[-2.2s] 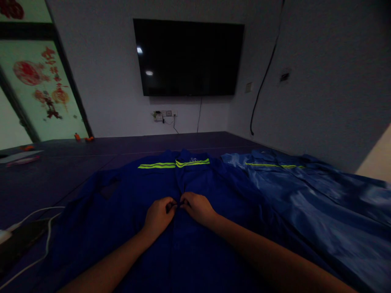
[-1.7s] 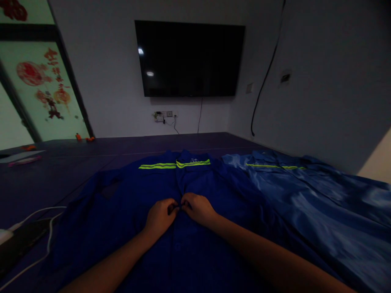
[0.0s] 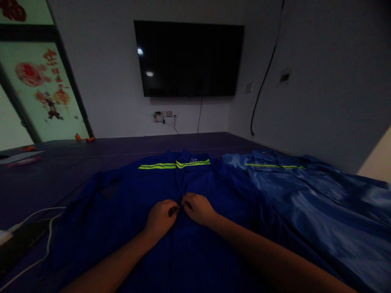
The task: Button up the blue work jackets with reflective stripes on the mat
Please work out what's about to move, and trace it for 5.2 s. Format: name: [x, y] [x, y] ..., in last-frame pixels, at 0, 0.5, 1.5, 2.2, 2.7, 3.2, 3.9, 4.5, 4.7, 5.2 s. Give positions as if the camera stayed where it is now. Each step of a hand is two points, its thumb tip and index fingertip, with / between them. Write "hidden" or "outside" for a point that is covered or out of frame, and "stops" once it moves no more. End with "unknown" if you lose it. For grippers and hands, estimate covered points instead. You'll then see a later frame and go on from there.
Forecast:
left hand: [176, 211]/[180, 212] [176, 211]/[178, 217] [174, 212]/[174, 220] [175, 212]/[174, 220] [175, 212]/[176, 219] [176, 212]/[174, 218] [176, 211]/[174, 219] [176, 213]/[175, 222] [176, 212]/[176, 220] [181, 210]/[176, 217]

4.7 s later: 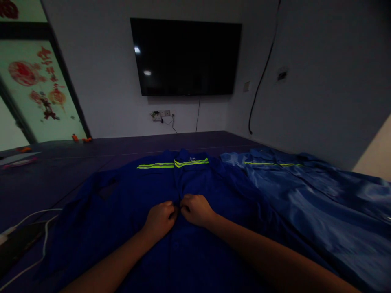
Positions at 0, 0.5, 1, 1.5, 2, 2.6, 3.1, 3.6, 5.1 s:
left hand: [175, 212]/[175, 219] [179, 209]/[174, 216] [186, 216]/[171, 227] [183, 256]/[173, 251] [179, 234]/[170, 240] [179, 225]/[172, 230] [180, 228]/[172, 236] [176, 234]/[170, 238] [176, 244]/[175, 237]
right hand: [184, 208]/[182, 210] [183, 210]/[179, 207] [185, 198]/[182, 199] [180, 225]/[185, 242] [174, 257]/[177, 257] [176, 239]/[179, 237] [176, 237]/[182, 240] [175, 237]/[181, 240] [179, 236]/[181, 241]

